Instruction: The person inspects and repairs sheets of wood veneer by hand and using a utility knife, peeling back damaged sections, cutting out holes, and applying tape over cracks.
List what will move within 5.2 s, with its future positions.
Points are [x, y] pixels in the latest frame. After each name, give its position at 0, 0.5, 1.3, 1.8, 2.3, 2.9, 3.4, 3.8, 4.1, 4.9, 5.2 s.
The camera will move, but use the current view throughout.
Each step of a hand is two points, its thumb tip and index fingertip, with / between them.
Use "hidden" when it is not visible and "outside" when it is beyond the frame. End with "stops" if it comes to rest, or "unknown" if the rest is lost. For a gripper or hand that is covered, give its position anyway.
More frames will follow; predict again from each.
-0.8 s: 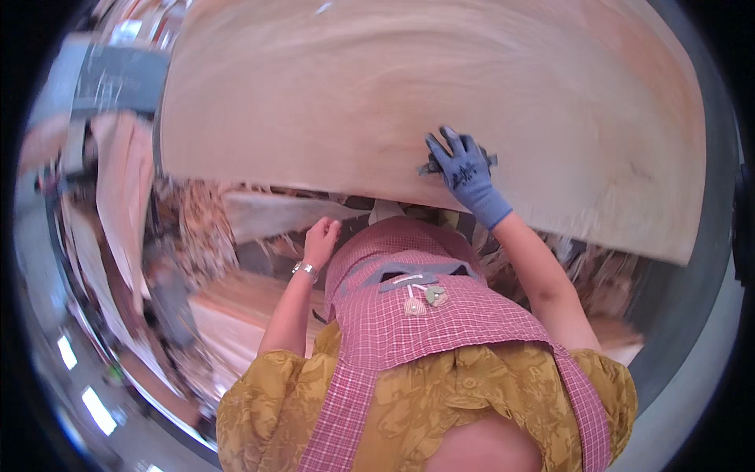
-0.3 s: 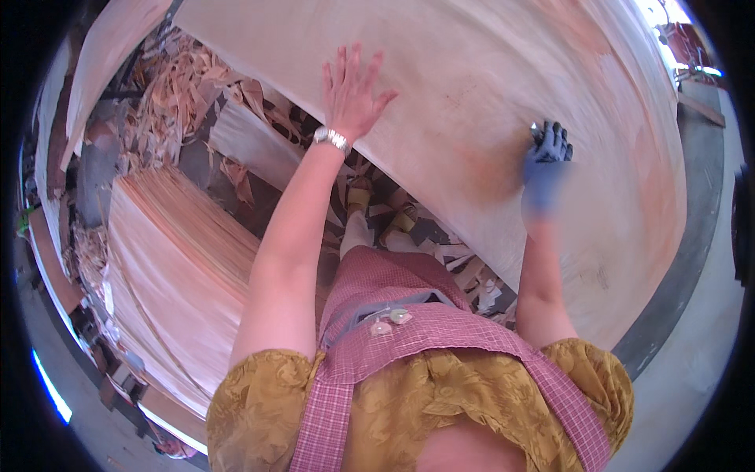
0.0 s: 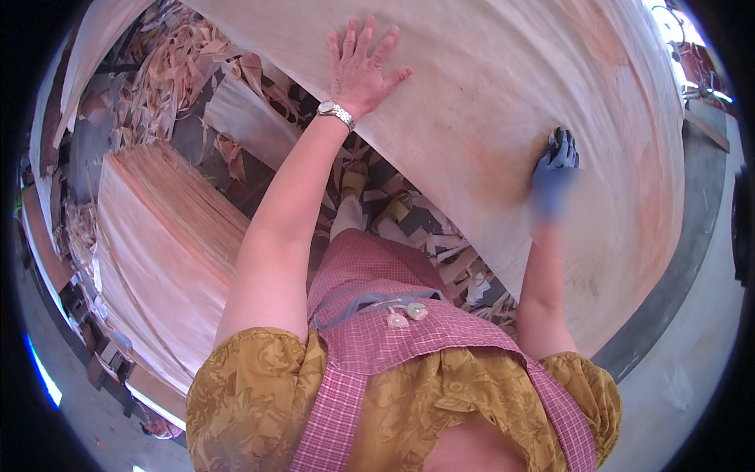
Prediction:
utility knife: [553, 142] [565, 134] [586, 139] [479, 250] [410, 306] [433, 277] [452, 276] [500, 331] [501, 355] [554, 369] [575, 358]
large veneer sheet: [478, 118] [493, 113] [534, 96] [567, 85] stops
tapered veneer scrap: hidden hidden hidden hidden [476, 292] [476, 292] [478, 290] [530, 348] [540, 368] [569, 411] [580, 411]
right hand: [554, 145]/[562, 129] [564, 136]/[570, 122] [587, 139]/[595, 129] [461, 333]/[470, 328] [411, 305]/[408, 304] [434, 277]/[432, 276] [464, 282]/[462, 278] [501, 335]/[503, 326] [499, 356]/[511, 349] [547, 365]/[566, 359] [568, 356]/[587, 349]

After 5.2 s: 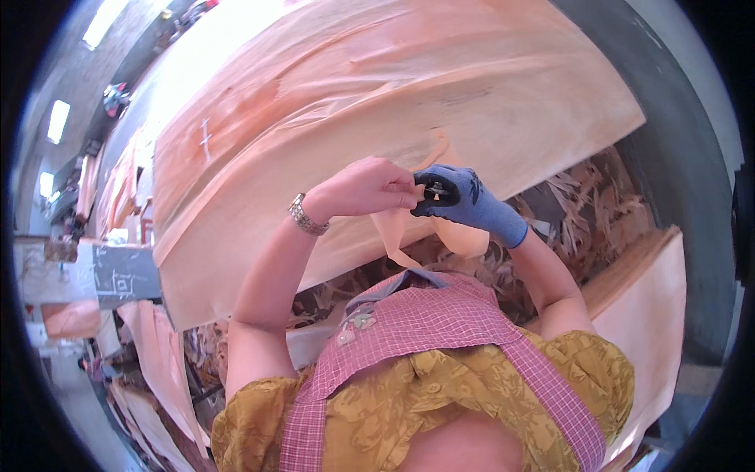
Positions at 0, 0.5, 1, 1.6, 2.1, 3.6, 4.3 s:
utility knife: [434, 192] [503, 154] [284, 189] [287, 221] [271, 273] [322, 246] [294, 298]
tapered veneer scrap: [395, 227] [343, 192] [222, 247] [253, 272] [231, 275] [240, 275] [235, 280]
left hand: [411, 198]/[407, 198] [302, 154]/[310, 161] [202, 241]/[208, 243] [252, 269]/[251, 272] [257, 281]/[252, 277] [269, 274]/[251, 277] [270, 277]/[236, 282]
right hand: [419, 207]/[413, 178] [484, 152]/[484, 126] [284, 209]/[296, 206] [291, 228]/[286, 217] [280, 275]/[278, 268] [332, 245]/[328, 239] [297, 297]/[291, 295]

